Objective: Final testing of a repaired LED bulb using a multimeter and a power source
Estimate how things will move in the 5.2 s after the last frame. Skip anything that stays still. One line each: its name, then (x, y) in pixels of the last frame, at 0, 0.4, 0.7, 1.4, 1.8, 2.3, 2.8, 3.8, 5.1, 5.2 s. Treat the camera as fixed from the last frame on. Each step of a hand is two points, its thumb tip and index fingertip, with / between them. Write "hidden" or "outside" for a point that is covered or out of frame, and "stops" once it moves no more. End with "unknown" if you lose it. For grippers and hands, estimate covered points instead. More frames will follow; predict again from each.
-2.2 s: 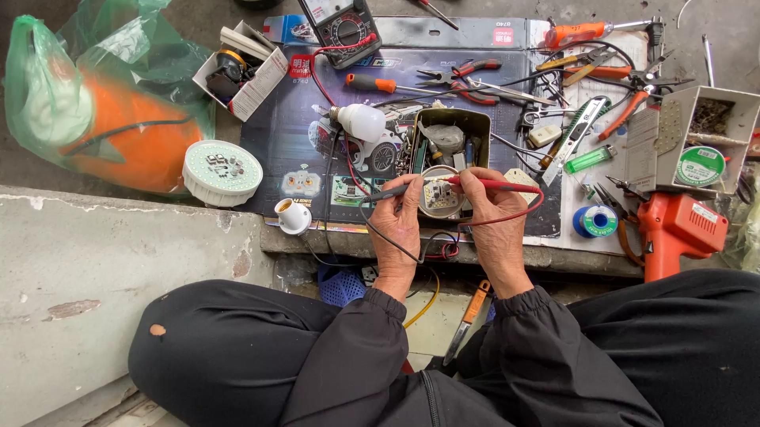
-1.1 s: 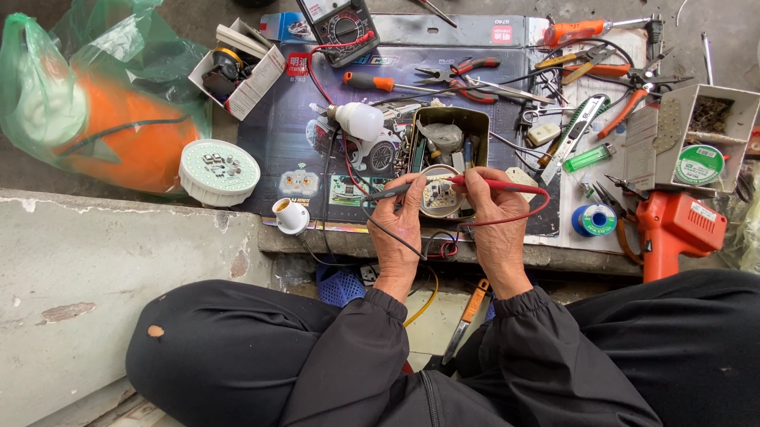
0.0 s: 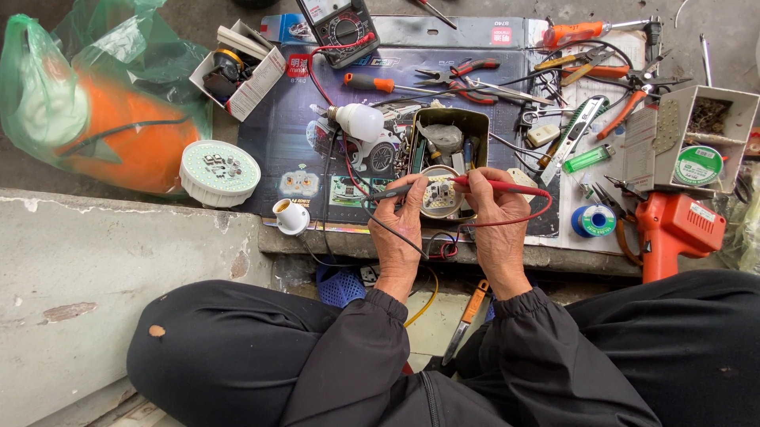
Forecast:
black multimeter probe: (393, 191) (396, 193) (396, 193) (398, 192) (400, 193) (398, 192) (397, 193) (398, 195) (362, 195) (358, 195)
red multimeter probe: (494, 184) (494, 185) (494, 185) (496, 186) (497, 186) (496, 186) (496, 187) (496, 186) (515, 241) (515, 241)
left hand: (424, 182)/(422, 178) (429, 182)/(424, 175) (429, 183)/(424, 176) (431, 182)/(427, 177) (433, 180)/(428, 174) (430, 183)/(426, 179) (430, 184)/(427, 180) (432, 184)/(427, 179) (371, 191)/(377, 164) (457, 208)/(441, 175)
right hand: (474, 173)/(470, 174) (471, 172)/(467, 174) (472, 173)/(467, 175) (476, 172)/(471, 174) (477, 174)/(472, 175) (477, 174)/(472, 176) (475, 175)/(471, 177) (474, 175)/(470, 178) (540, 219)/(548, 167) (547, 208)/(554, 165)

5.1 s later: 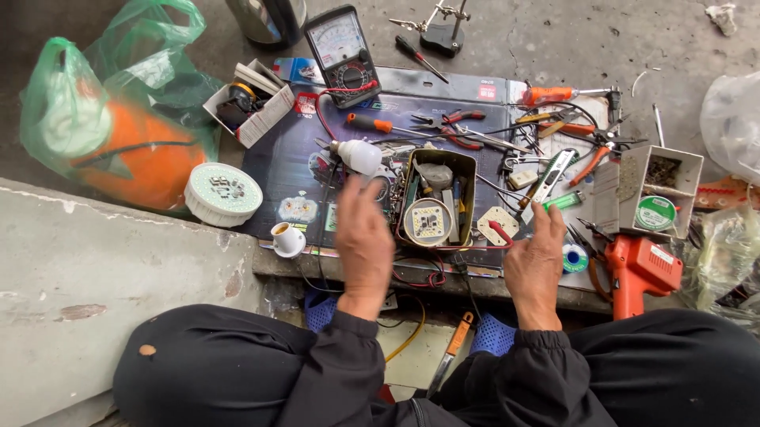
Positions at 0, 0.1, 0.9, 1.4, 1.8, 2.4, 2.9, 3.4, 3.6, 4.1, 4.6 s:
white LED bulb with exposed square board: (427, 222) (427, 222) (424, 218) (408, 242) (401, 249) (398, 260) (402, 259) stops
left hand: (378, 210)/(385, 187) (454, 232)/(441, 201) (411, 208)/(408, 198) (387, 236)/(395, 226) (374, 239)/(391, 232) (435, 292)/(371, 231) (434, 288)/(384, 239) (422, 281)/(399, 248) (421, 280)/(402, 252) (421, 280)/(403, 252) (428, 283)/(396, 246)
right hand: (527, 247)/(535, 201) (534, 236)/(540, 198) (457, 232)/(456, 203) (444, 230)/(446, 198) (435, 250)/(437, 227) (417, 268)/(404, 251) (414, 274)/(402, 258) (438, 253)/(421, 237) (419, 263)/(417, 237) (418, 266)/(421, 239) (415, 262)/(422, 244)

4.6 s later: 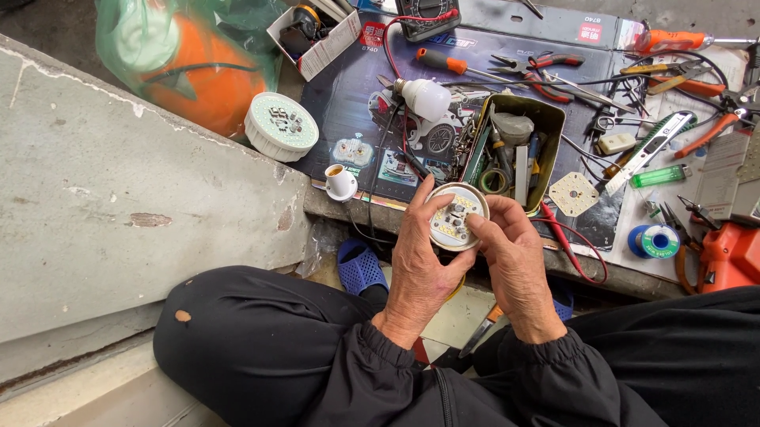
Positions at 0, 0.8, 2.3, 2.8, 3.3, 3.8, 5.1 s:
left hand: (479, 242)/(451, 197) (477, 237)/(451, 182) (489, 241)/(422, 175) (491, 243)/(429, 177) (491, 243)/(432, 179) stops
right hand: (469, 217)/(478, 200) (469, 220)/(476, 196) (489, 204)/(483, 199) (491, 205)/(483, 198) (491, 206)/(482, 196) (487, 208)/(479, 196) (465, 219)/(464, 194)

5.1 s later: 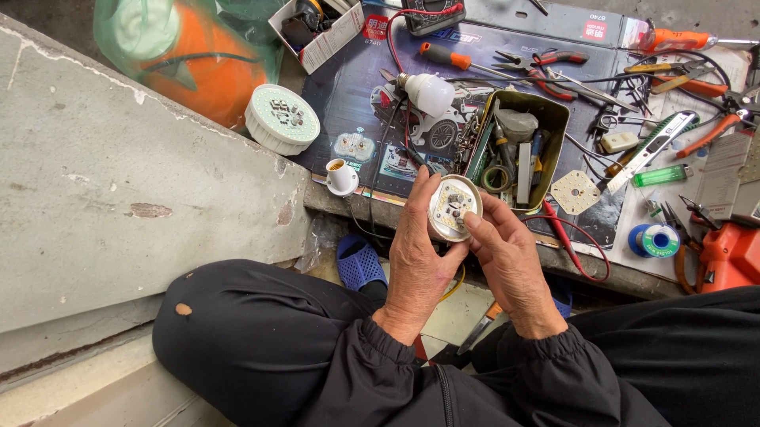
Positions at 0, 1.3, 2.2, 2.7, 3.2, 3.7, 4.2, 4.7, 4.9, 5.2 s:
white LED bulb with exposed square board: (454, 209) (467, 217) (469, 220) (501, 194) (481, 160) (412, 175) (420, 183) (394, 190) (383, 192) (408, 190)
orange soldering gun: (731, 257) (731, 257) (731, 257) (731, 257) (731, 257) (716, 255) (754, 263) outside outside outside
left hand: (472, 234)/(438, 178) (484, 242)/(461, 181) (488, 247)/(467, 185) (482, 214)/(448, 168) (461, 126)/(498, 136) (384, 147)/(420, 148) (396, 154)/(432, 159) (372, 167)/(408, 169) (361, 170)/(399, 172) (384, 166)/(420, 170)
right hand: (467, 217)/(467, 191) (482, 206)/(467, 194) (482, 208)/(471, 198) (538, 192)/(524, 167) outside/(748, 234) (715, 269)/(695, 292) (710, 280)/(682, 291) outside outside outside

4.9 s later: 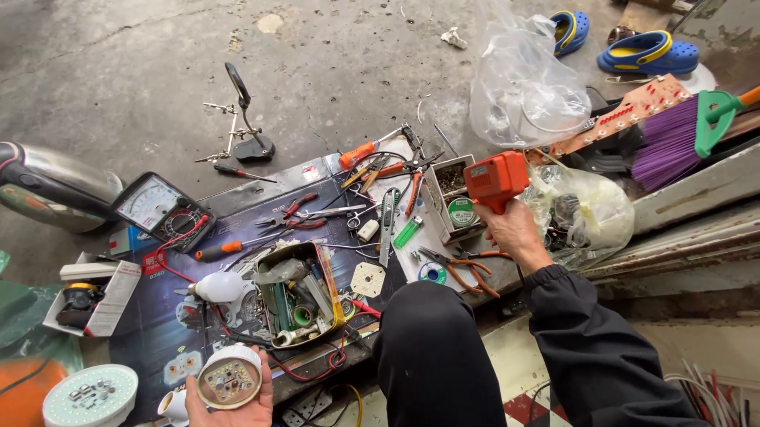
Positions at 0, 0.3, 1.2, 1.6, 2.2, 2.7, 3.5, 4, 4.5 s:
white LED bulb with exposed square board: (230, 378) (248, 364) (252, 359) (257, 360) (259, 359) (262, 358) (267, 352) (273, 335) (273, 343)
orange soldering gun: (496, 179) (493, 180) (499, 180) (500, 183) (499, 185) (504, 187) (506, 188) (600, 166) (451, 252)
left hand: (193, 377)/(237, 348) (208, 362)/(251, 337) (212, 356)/(254, 332) (218, 355)/(257, 332) (223, 353)/(263, 331) (226, 352)/(263, 331) (233, 344)/(273, 326) (232, 329)/(264, 315) (225, 348)/(270, 321)
right hand: (477, 209)/(482, 209) (475, 211)/(480, 210) (479, 210)/(484, 214) (479, 213)/(485, 213) (478, 215)/(484, 215) (483, 217)/(487, 218) (484, 217)/(486, 219) (517, 191)/(519, 204) (432, 229)/(441, 198)

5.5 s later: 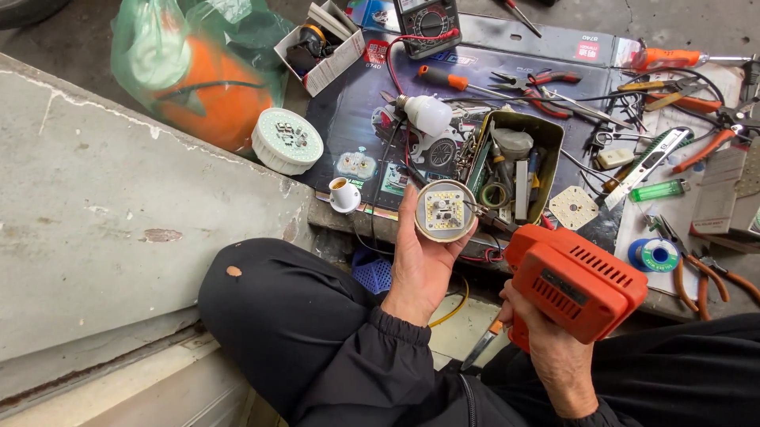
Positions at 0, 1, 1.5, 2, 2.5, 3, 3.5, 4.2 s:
orange soldering gun: (572, 282) (563, 281) (564, 281) (562, 281) (587, 282) (595, 281) (567, 279) (566, 278)
right hand: (513, 290)/(512, 284) (508, 292)/(506, 289) (508, 292)/(507, 287) (507, 291)/(506, 285) (523, 289)/(518, 281) (530, 286)/(533, 272) (510, 291)/(508, 286) (511, 290)/(511, 286)

